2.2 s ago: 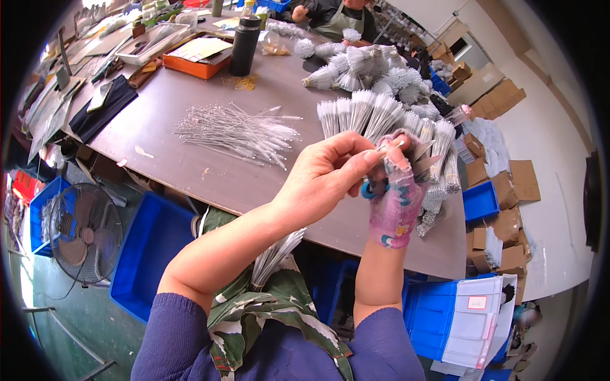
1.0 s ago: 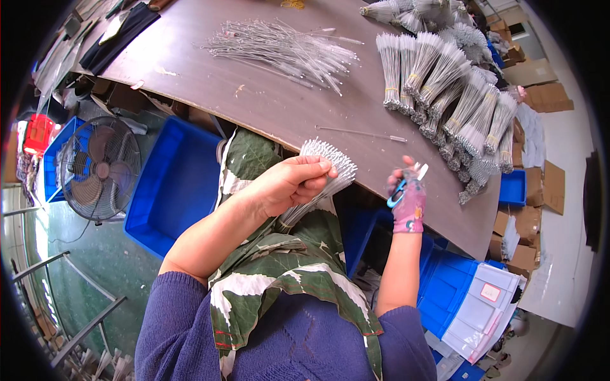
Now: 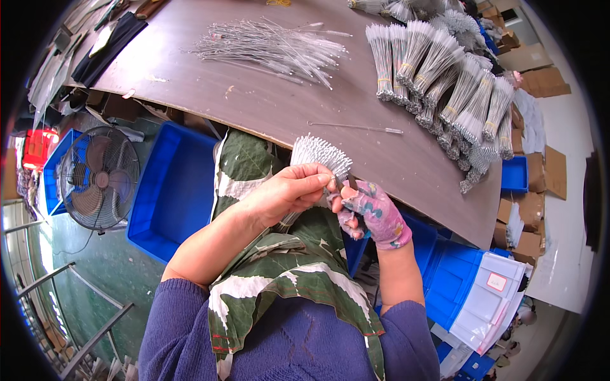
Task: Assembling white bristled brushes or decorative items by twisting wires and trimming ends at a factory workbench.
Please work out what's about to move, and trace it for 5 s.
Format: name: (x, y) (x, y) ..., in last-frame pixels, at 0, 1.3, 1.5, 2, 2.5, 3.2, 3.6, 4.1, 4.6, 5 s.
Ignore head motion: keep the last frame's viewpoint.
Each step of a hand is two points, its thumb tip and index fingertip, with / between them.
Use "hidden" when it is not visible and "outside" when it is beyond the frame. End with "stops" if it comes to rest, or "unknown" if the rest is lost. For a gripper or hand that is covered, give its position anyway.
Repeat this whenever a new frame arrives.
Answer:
blue-handled thread snips: (351, 190) (404, 132) (417, 142) (470, 176) (379, 194) (357, 205) (358, 214) (412, 212) (367, 195) (360, 198)
single thin wire brush: (356, 127) (363, 146) (373, 147) (393, 131) (355, 173) (343, 201) (347, 213) (338, 219) (338, 198) (339, 190)
left hand: (326, 177)/(331, 187) (317, 57)/(331, 39) (361, 110)/(369, 97) (444, 157)/(451, 146) (351, 172)/(359, 177) (335, 191)/(343, 198) (342, 206)/(340, 214) (334, 216)/(331, 224) (331, 197)/(333, 207) (330, 188)/(337, 199)
right hand: (348, 189)/(334, 197) (393, 132)/(401, 137) (409, 134)/(412, 135) (462, 156)/(471, 152) (378, 185)/(362, 190) (352, 199)/(342, 219) (352, 212)/(346, 232) (436, 183)/(424, 193) (356, 198)/(350, 193) (358, 193)/(348, 193)

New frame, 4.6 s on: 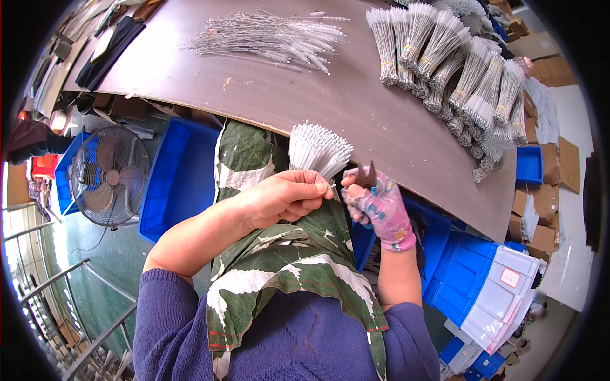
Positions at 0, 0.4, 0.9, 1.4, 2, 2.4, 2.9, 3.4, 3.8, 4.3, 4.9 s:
blue-handled thread snips: (365, 183) (357, 186) (376, 173) (354, 177) (338, 185) (355, 178) (355, 174) (339, 190) (333, 187) (331, 185) (331, 183)
banded bundle of white wire brushes: (316, 157) (316, 157) (316, 157) (315, 155) (304, 154) (306, 156) (311, 157) stops
left hand: (325, 186)/(327, 197) (323, 176)/(331, 188) (298, 44)/(309, 36) (319, 203)/(293, 158) (312, 173)/(312, 158) (314, 175)/(313, 158) (318, 171)/(314, 154) (313, 166)/(312, 152) unknown
right hand: (352, 186)/(348, 182) (354, 180)/(345, 182) (373, 158)/(367, 160) (342, 175)/(340, 165) (341, 190)/(334, 174) (350, 178)/(338, 179) (358, 153)/(341, 179) (337, 180)/(337, 197) (331, 182)/(336, 196) (332, 179)/(337, 195) (330, 179)/(341, 188)

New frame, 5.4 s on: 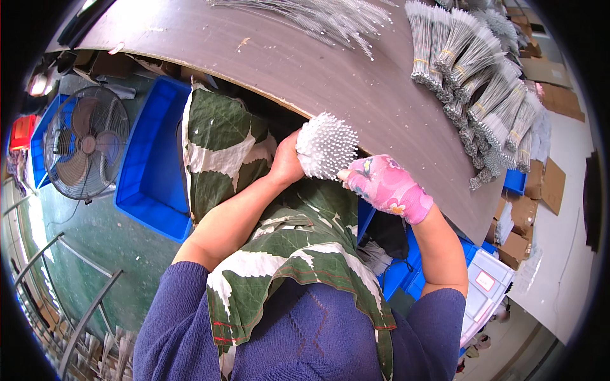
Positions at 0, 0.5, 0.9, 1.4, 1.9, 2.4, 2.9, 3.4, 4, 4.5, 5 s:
blue-handled thread snips: (343, 175) (353, 163) (350, 163) (351, 162) (354, 162) (347, 165) (385, 144) (363, 165) (371, 172) (361, 158) (360, 159)
left hand: (321, 150)/(319, 132) (320, 152)/(318, 137) (321, 153)/(319, 135) (319, 151)/(316, 133) (318, 155)/(318, 141) (318, 155)/(318, 139) (328, 153)/(324, 132) (333, 159)/(324, 125) (313, 148)/(314, 139) stops
right hand: (345, 175)/(353, 185) (352, 158)/(358, 180) (347, 160)/(360, 175) (348, 158)/(359, 177) (350, 158)/(361, 176) (347, 163)/(361, 175) (379, 153)/(371, 154) (325, 174)/(358, 131) (375, 163)/(360, 173) (359, 157)/(366, 175) (358, 163)/(361, 178)

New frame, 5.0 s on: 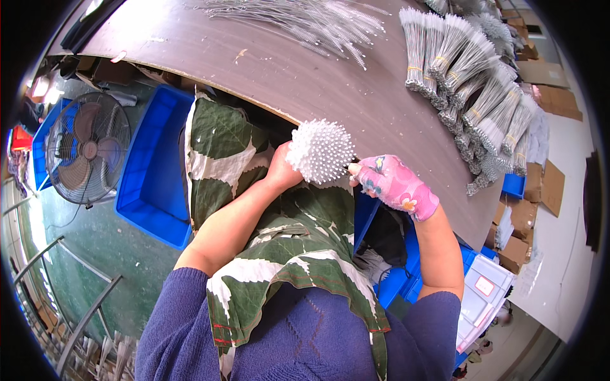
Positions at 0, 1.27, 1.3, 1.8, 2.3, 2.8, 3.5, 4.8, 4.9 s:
blue-handled thread snips: (355, 167) hidden hidden (353, 165) (351, 172) (351, 172) (351, 171) (384, 152) (371, 163)
banded bundle of white wire brushes: (320, 152) (303, 146) (309, 150) (319, 156) (323, 156) (324, 157) (325, 158) (327, 155) (330, 152)
left hand: (313, 159)/(312, 150) (319, 153)/(311, 143) (329, 155)/(319, 148) (313, 164)/(312, 152) (317, 166)/(313, 155) (317, 169)/(313, 149) (319, 168)/(313, 150) (321, 166)/(320, 144) (325, 170)/(327, 144)
right hand: (353, 170)/(356, 186) (355, 172)/(350, 174) (363, 173)/(358, 176) (354, 166)/(365, 173) (352, 173)/(359, 180) (347, 174)/(356, 184) (347, 175)/(356, 187) (371, 167)/(368, 151) (356, 191)/(363, 146)

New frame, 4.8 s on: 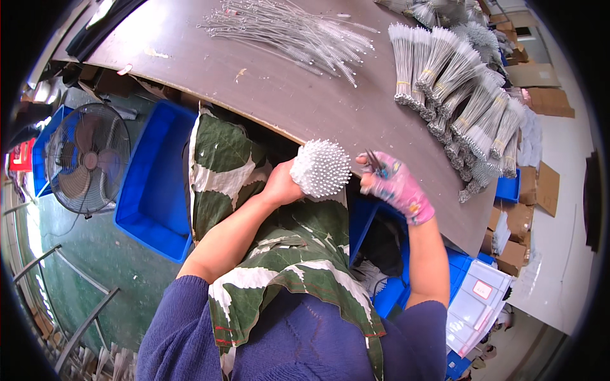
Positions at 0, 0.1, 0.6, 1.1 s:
blue-handled thread snips: (375, 164) (362, 175) (359, 187) (356, 199)
banded bundle of white wire brushes: (321, 170) (324, 166) (315, 164) (309, 164)
right hand: (363, 179)/(359, 163) (349, 202)/(355, 160) (307, 190)/(335, 156) (361, 186)/(342, 197)

